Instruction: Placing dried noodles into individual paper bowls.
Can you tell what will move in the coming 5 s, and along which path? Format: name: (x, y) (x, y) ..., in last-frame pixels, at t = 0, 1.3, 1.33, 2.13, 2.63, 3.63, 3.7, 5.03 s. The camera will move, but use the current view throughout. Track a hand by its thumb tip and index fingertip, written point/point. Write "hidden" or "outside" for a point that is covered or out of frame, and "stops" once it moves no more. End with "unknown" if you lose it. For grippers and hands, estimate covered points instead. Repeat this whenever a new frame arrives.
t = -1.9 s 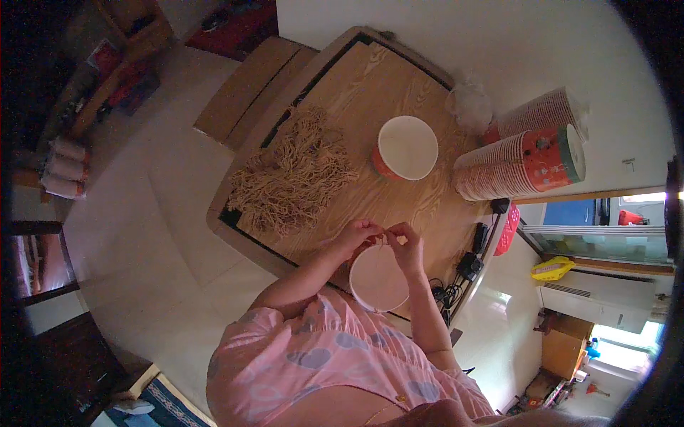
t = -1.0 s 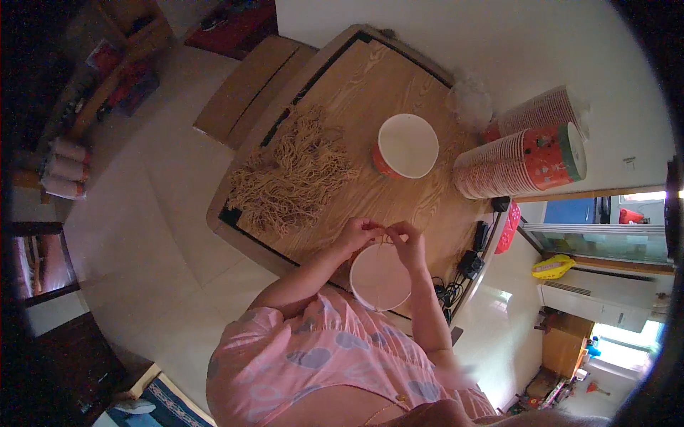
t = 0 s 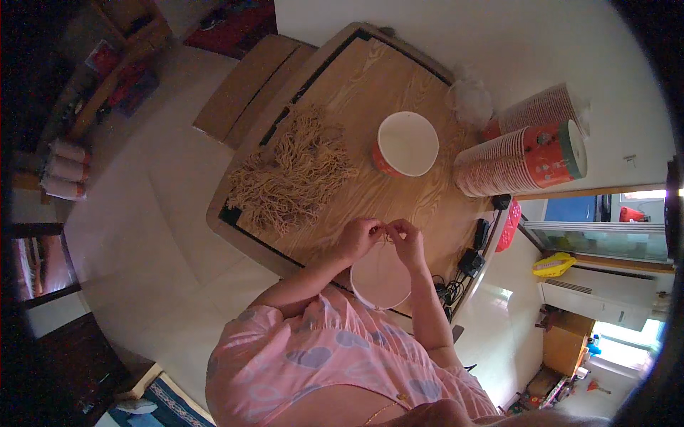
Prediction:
right hand: (389, 228)/(389, 228) (384, 234)/(388, 232) (384, 234)/(388, 232) (384, 233)/(386, 231) (386, 234)/(388, 234) (388, 232)/(390, 234) (387, 232)/(390, 233) (396, 240)/(396, 240)

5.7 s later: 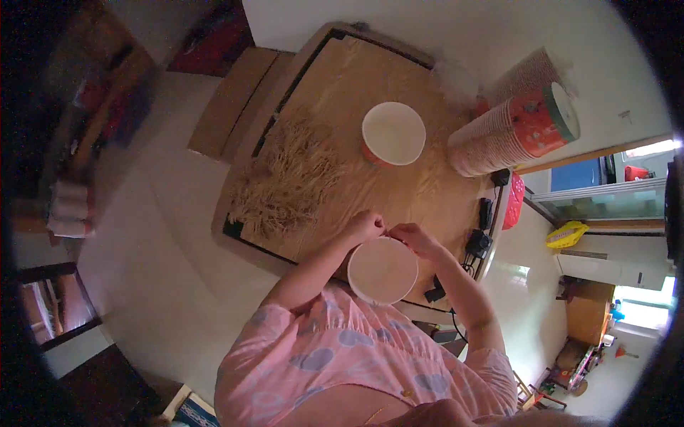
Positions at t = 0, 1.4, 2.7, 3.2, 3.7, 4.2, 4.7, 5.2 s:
orange paper bowl with white interior: (383, 269) (379, 267) (376, 267) (377, 266) (375, 267) (383, 262) (385, 253) (384, 254)
tan noodle-like string: (383, 244) (373, 251) (371, 252) (372, 252) (370, 252) (381, 250) (381, 257) (379, 259)
left hand: (382, 230)/(380, 228) (384, 223)/(381, 221) (379, 222)/(377, 218) (379, 221)/(378, 218) (375, 222)/(374, 220) (382, 233)/(388, 224) (387, 245)/(387, 236) (381, 248)/(381, 238)
right hand: (393, 233)/(388, 236) (391, 226)/(389, 231) (384, 227)/(382, 234) (384, 225)/(383, 232) (384, 234)/(383, 239) (391, 235)/(392, 238) (392, 245)/(391, 243) (392, 249)/(389, 247)

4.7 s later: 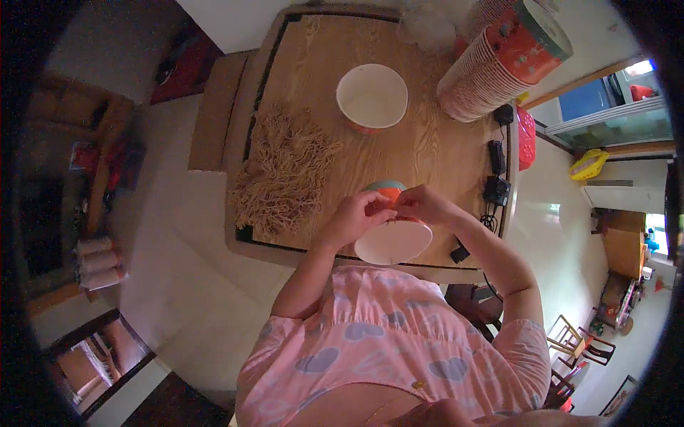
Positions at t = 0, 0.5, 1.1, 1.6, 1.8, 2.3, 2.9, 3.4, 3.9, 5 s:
orange paper bowl with white interior: (391, 224) (390, 225) (391, 225) (390, 226) (390, 225) (387, 224) (389, 224) (382, 229) (389, 217) (592, 79)
left hand: (389, 216)/(388, 206) (385, 220)/(383, 209) (386, 214)/(383, 208) (385, 216)/(384, 208) (387, 215)/(385, 208) (386, 214)/(384, 208) (383, 210)/(382, 206) (386, 207)/(381, 204) (378, 198)/(372, 195) (557, 114)/(555, 110)
right hand: (397, 214)/(396, 212) (397, 218)/(394, 216) (395, 219)/(400, 214) (396, 219)/(399, 217) (394, 222)/(400, 217) (403, 228)/(400, 214) (401, 225)/(396, 216) (405, 189)/(404, 176) (424, 169)/(419, 171) (627, 93)/(629, 90)

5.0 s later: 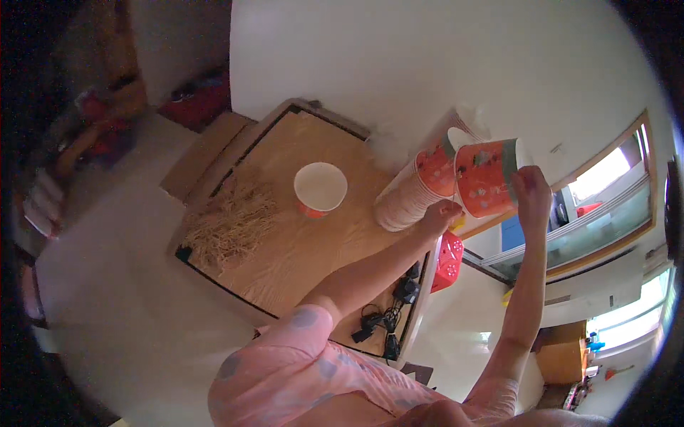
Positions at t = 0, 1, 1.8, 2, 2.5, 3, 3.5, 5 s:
orange paper bowl with white interior: (492, 178) (463, 160) (456, 162) (453, 162) stops
left hand: (462, 213)/(461, 211) (454, 199)/(454, 203) (449, 205)/(450, 196) (445, 202)/(445, 197) (449, 201)/(451, 194) (454, 214)/(455, 207) (434, 188)/(429, 186) (424, 182)/(421, 180)
right hand: (517, 178)/(521, 175) (486, 143)/(489, 142) (476, 146)/(480, 143) (475, 145)/(479, 143) (473, 147)/(476, 144) (468, 148)/(472, 144) stops

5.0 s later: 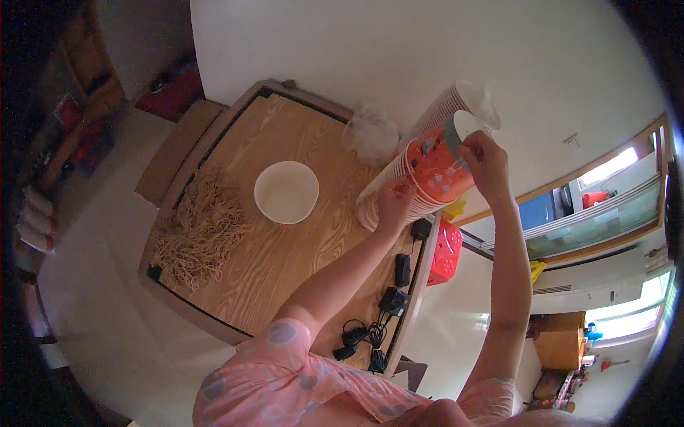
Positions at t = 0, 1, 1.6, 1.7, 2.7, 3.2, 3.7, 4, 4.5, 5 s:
orange paper bowl with white interior: (286, 193) (286, 193) (297, 191) (296, 192) (289, 271) stops
tan noodle-like string: hidden hidden hidden hidden (226, 230) (225, 274) (228, 273) (226, 271) (233, 265) (234, 269)
left hand: (410, 187)/(406, 184) (427, 223)/(429, 219) (261, 299)/(263, 299) (253, 298)/(255, 298) (229, 227)/(226, 225) (223, 269)/(223, 269) (221, 278)/(223, 274) (221, 276)/(221, 270) (223, 277)/(223, 271) (215, 268)/(215, 264)
right hand: (465, 150)/(469, 147) (452, 155)/(459, 152) (305, 224)/(302, 215) (304, 225)/(301, 217) (267, 278)/(265, 267) (236, 277)/(233, 280) (232, 275)/(230, 278) (232, 270)/(230, 274) (232, 271)/(229, 272) (242, 264)/(241, 265)

